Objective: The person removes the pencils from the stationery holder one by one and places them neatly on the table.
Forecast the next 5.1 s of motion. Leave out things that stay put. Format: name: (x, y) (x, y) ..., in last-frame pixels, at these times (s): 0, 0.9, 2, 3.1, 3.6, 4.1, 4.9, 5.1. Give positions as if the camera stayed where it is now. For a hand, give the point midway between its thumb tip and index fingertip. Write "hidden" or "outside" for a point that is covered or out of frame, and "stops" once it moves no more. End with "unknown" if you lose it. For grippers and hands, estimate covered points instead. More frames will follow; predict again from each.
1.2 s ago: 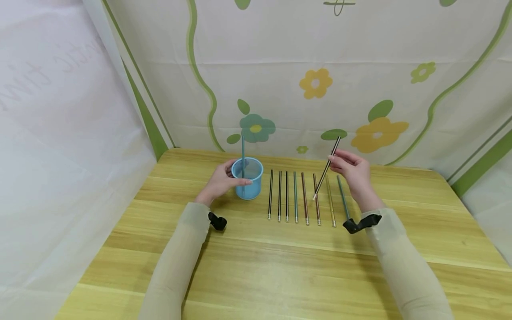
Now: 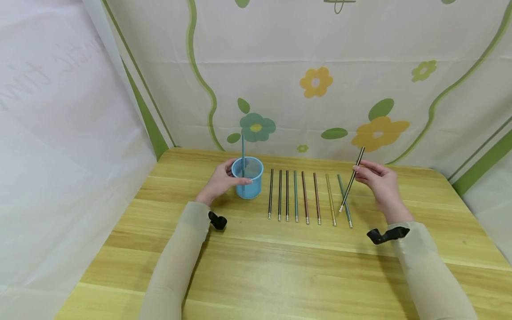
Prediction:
black striped pencil: (352, 180) (369, 187) (361, 198) (358, 200) stops
right hand: (359, 165) (373, 171) (359, 182) (356, 186) (355, 187) (355, 187) (355, 179) (347, 175)

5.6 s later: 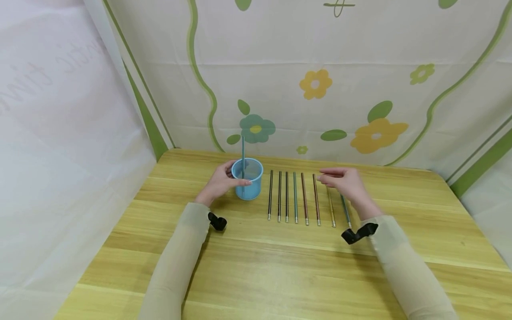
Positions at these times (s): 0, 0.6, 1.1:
right hand: (320, 174) (287, 172) unknown

